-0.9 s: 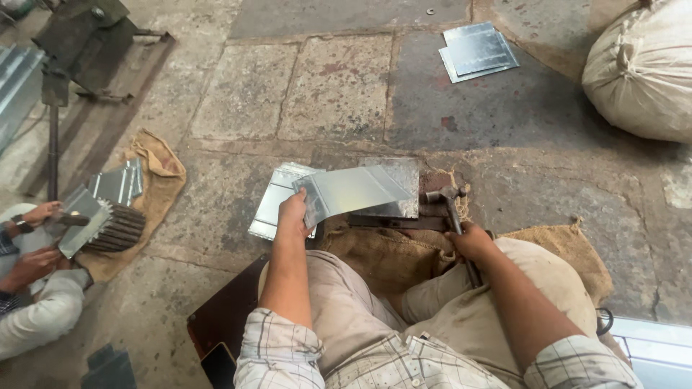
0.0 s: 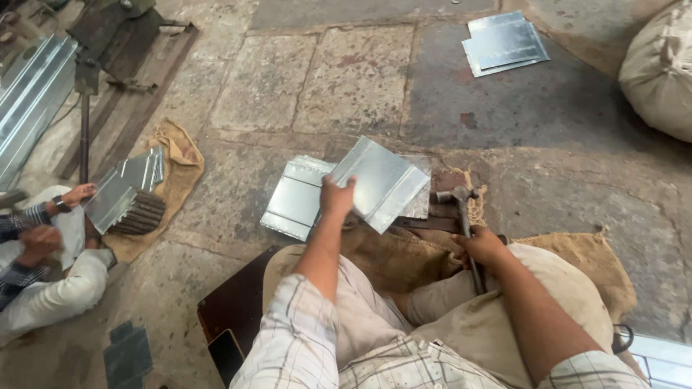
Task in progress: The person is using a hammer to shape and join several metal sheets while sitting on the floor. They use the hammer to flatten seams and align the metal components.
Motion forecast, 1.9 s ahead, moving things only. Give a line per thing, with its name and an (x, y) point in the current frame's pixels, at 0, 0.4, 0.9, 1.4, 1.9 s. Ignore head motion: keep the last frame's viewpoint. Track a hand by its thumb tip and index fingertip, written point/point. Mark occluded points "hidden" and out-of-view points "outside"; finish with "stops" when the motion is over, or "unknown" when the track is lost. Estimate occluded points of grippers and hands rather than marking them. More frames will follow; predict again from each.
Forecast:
creased galvanized metal sheet: (378, 183) (379, 189) (404, 194) (402, 202) (380, 184)
ball-peen hammer: (467, 230) (473, 236) (480, 242) (492, 238) (558, 200)
left hand: (353, 173)/(347, 176) (338, 184)/(320, 183) (369, 185)/(351, 182) (369, 184)/(356, 196) (358, 173)/(337, 190)
right hand: (447, 233)/(455, 236) (457, 237)/(464, 242) (465, 234)/(469, 237) (478, 233)/(481, 240) (578, 211)/(553, 205)

